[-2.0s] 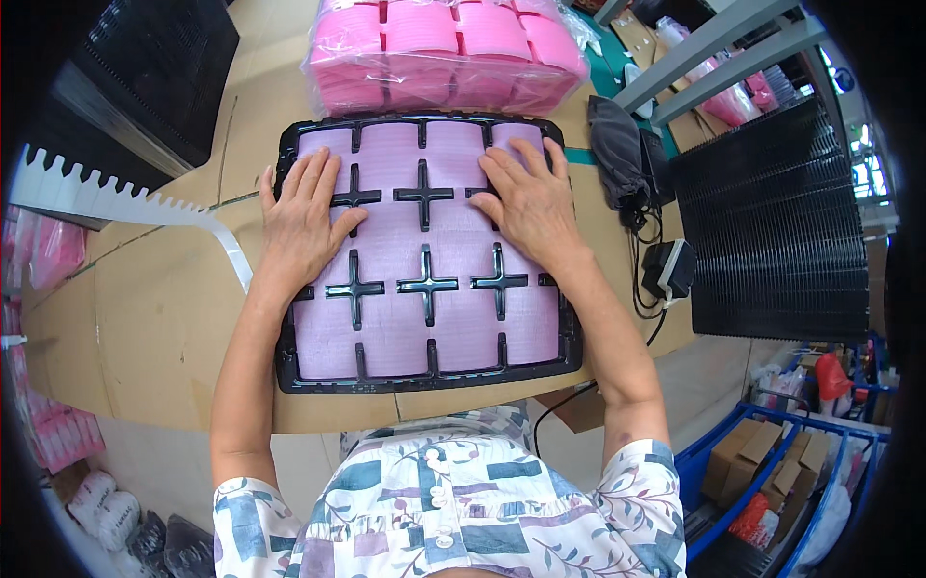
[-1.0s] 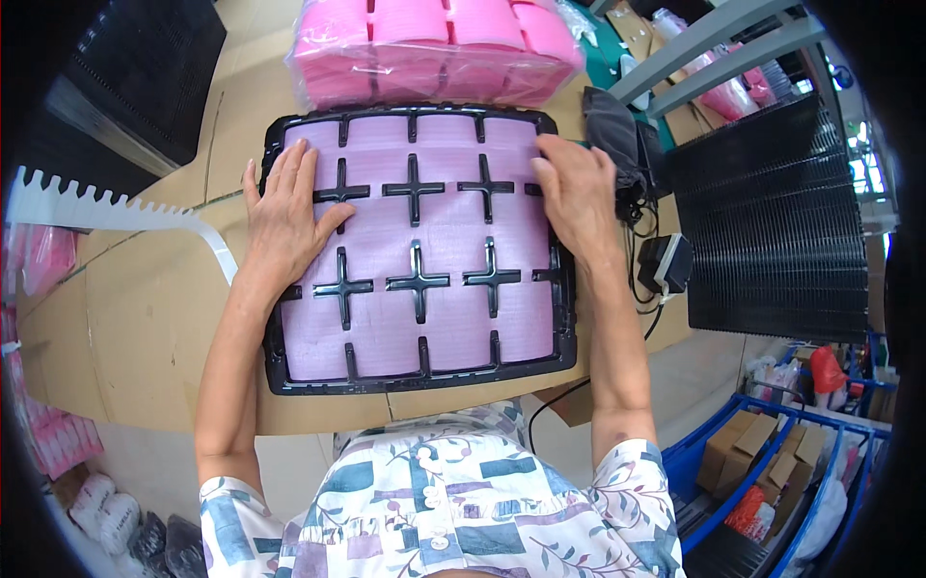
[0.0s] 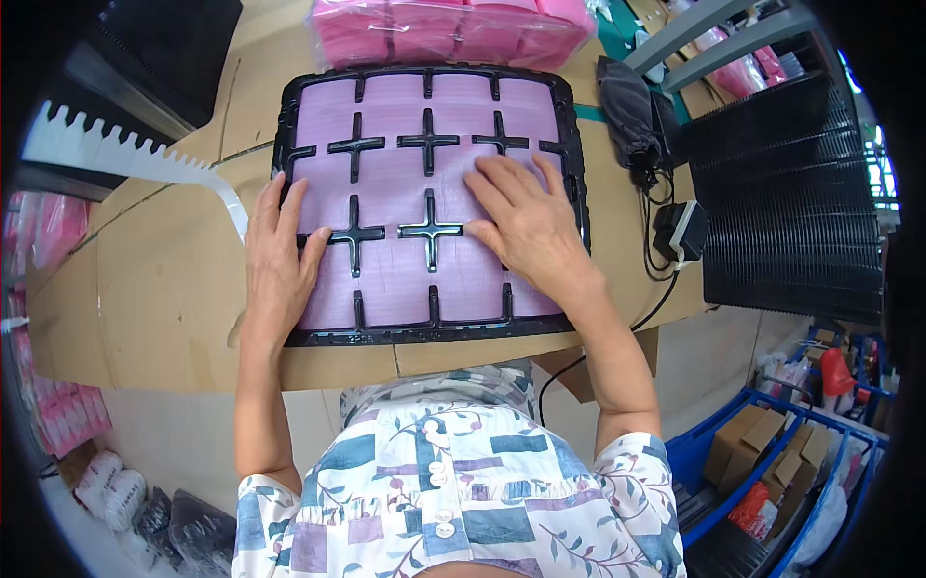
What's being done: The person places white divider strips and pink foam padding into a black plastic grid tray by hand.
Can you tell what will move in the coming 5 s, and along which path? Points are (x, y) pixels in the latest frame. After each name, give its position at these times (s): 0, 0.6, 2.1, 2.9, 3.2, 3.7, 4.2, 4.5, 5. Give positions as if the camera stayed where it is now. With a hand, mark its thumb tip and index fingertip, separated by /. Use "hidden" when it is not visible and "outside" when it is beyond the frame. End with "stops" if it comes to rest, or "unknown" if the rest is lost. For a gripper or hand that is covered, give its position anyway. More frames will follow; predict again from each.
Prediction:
left hand: (316, 228)/(298, 187) (384, 262)/(381, 210) (477, 226)/(488, 184) (488, 216)/(519, 167) (495, 209)/(520, 167) (486, 209)/(475, 145) (486, 208)/(475, 134) (487, 204)/(488, 134) (489, 322)/(530, 300)
right hand: (474, 223)/(478, 180) (480, 113)/(485, 105) (505, 105)/(512, 87) (525, 106)/(532, 90) (526, 106)/(531, 88) (526, 106)/(534, 86) (531, 136)/(524, 114) (555, 190)/(536, 177) (567, 322)/(549, 290)

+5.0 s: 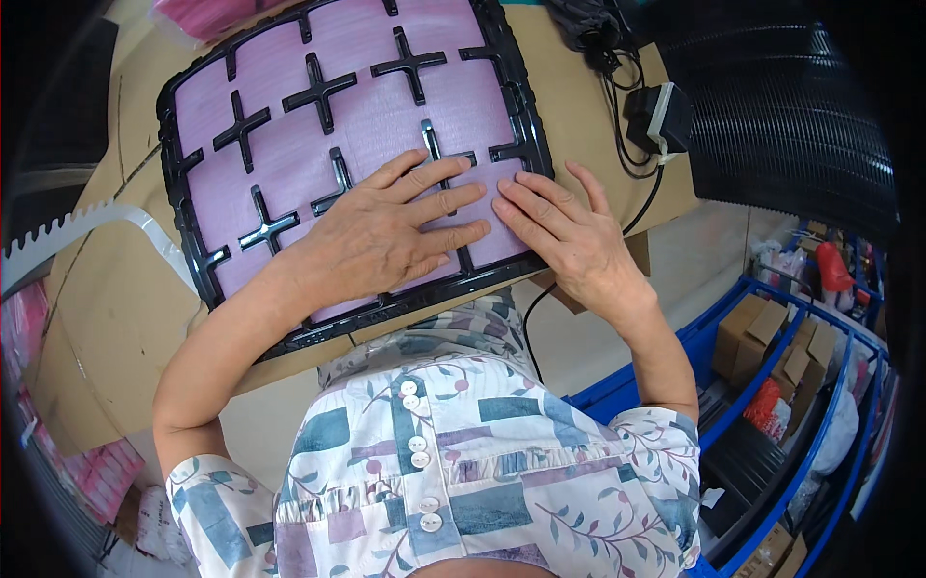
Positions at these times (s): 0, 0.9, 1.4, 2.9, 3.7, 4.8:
left hand: (442, 260)/(485, 224) (384, 336)/(392, 270) (315, 260)/(288, 211) (203, 107)/(189, 89) (200, 105)/(197, 105) (189, 100)/(174, 84)
right hand: (537, 241)/(508, 208) (570, 231)/(543, 213) (456, 210)/(442, 159) (260, 62)/(257, 56) (268, 86)/(269, 68) (272, 57)/(261, 28)

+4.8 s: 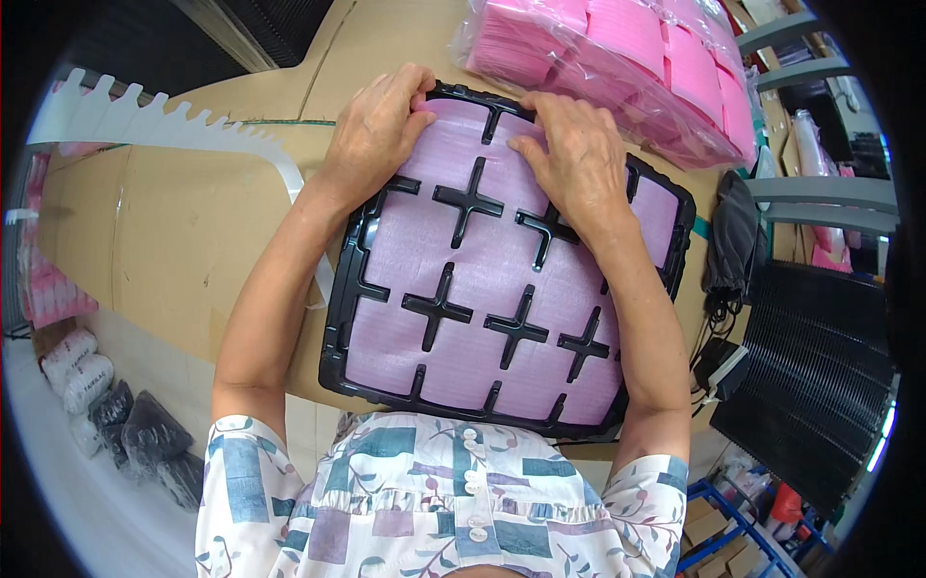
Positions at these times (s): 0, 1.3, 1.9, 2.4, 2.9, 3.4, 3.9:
black plastic grid tray: (511, 266) (511, 266) (511, 266) (522, 258) (527, 270) (780, 424) hidden
pink foam padding sheet: (511, 263) (533, 272) (533, 272) (531, 264) (541, 284) (788, 463) hidden
left hand: (426, 110)/(427, 84) (414, 372)/(423, 319) (471, 319)/(495, 277) (360, 282)/(331, 267) (345, 321)/(348, 274) (585, 511)/(640, 406) unknown
right hand: (520, 144)/(533, 112) (457, 418)/(457, 373) (564, 305)/(583, 269) (495, 413)/(520, 375) (511, 417)/(515, 408) (644, 548)/(657, 547) (799, 524)/(818, 523)

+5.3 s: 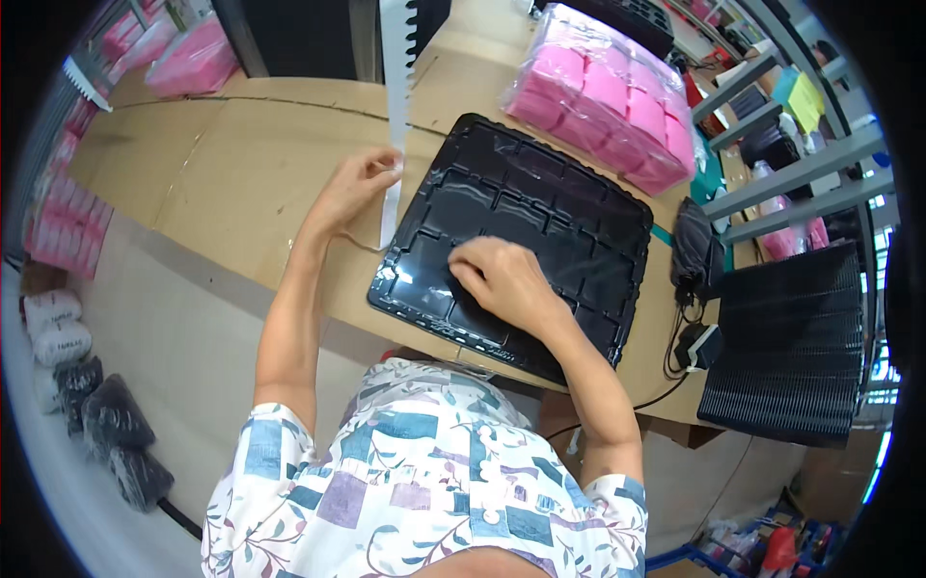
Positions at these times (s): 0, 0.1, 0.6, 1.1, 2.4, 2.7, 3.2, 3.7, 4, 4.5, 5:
long white tabbed strip: (396, 65) (395, 84) (354, 126) (349, 127) (386, 205) (421, 241) (485, 272) (473, 253) (423, 234) (379, 216) (359, 208)
small white adhesive tab: hidden hidden hidden hidden (417, 295) (427, 346) (449, 334) (456, 329) (448, 307) (438, 276) (448, 281)
left hand: (383, 164)/(375, 150) (390, 196)/(394, 200) (390, 248)/(388, 220) (361, 236)/(361, 205) (407, 277)/(407, 272) (419, 331)/(420, 332) (432, 329)/(436, 320) (453, 323)/(450, 326) (423, 311)/(419, 314) (392, 317)/(390, 314) (396, 317)/(397, 315)
right hand: (468, 271)/(469, 265) (466, 249)/(473, 233) (467, 341)/(454, 298) (468, 331)/(458, 297) (439, 388)/(443, 388) (455, 379)/(463, 362) (454, 340)/(458, 329) (465, 336)/(470, 332) (452, 336)/(456, 336) (445, 269)/(451, 268) (455, 276)/(467, 274)

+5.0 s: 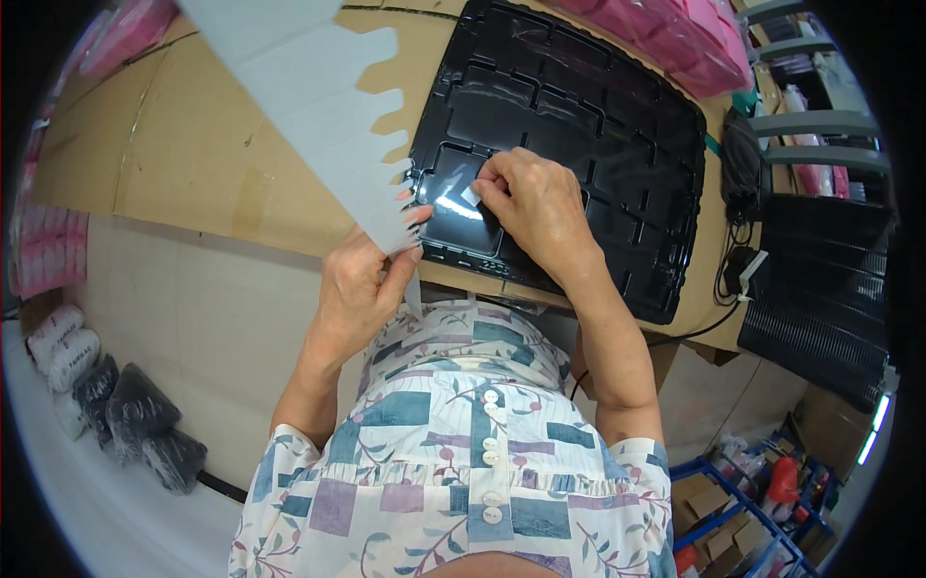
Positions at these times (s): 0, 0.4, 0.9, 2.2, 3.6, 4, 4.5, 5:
long white tabbed strip: (318, 108) (370, 105) (349, 113) (365, 112) (405, 95) (345, 119) (329, 134) (309, 131)
small white adhesive tab: hidden hidden hidden hidden (491, 258) (609, 271) (639, 260) (638, 260)
left hand: (410, 248)/(411, 246) (410, 251)/(414, 246) (415, 256)/(416, 259) (418, 251)/(424, 239) (484, 247)/(488, 238) (480, 284)/(475, 281) (496, 273)/(487, 270) (501, 274)/(492, 272)
right hand: (479, 188)/(494, 185) (499, 177)/(506, 176) (503, 189)/(511, 190) (492, 193)/(499, 194) (498, 260)/(503, 255) (621, 272)/(622, 273) (651, 262)/(656, 265) (653, 255)/(660, 259)

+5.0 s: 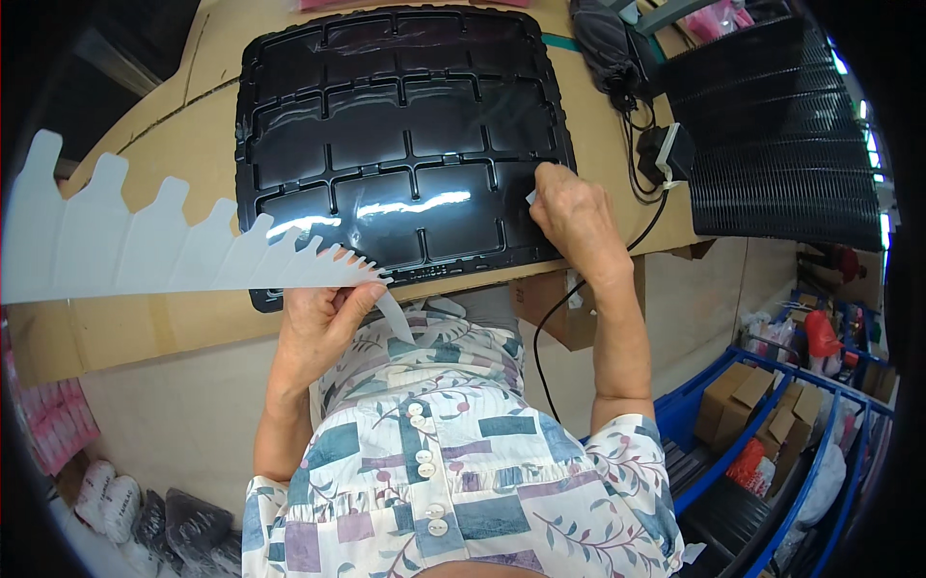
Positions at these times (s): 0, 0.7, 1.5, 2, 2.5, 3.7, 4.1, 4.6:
long white tabbed strip: (166, 250) (170, 213) (264, 108) (258, 108) (184, 211) (191, 173) (165, 256) (166, 243)
small white adhesive tab: hidden hidden (411, 224) (419, 235) (440, 256) (509, 51) (509, 53) hidden
left hand: (380, 283)/(373, 284) (383, 281)/(375, 282) (409, 241)/(397, 210) (404, 210)/(407, 236) (426, 257)/(425, 245) (422, 262)/(425, 253) (424, 272)/(429, 262) (427, 283)/(430, 279)
right hand: (546, 186)/(554, 187) (537, 191)/(546, 194) (443, 215)/(435, 219) (431, 235)/(445, 233) (458, 260)/(459, 258) (514, 47)/(524, 49) (515, 51)/(525, 50) (508, 58)/(516, 49)

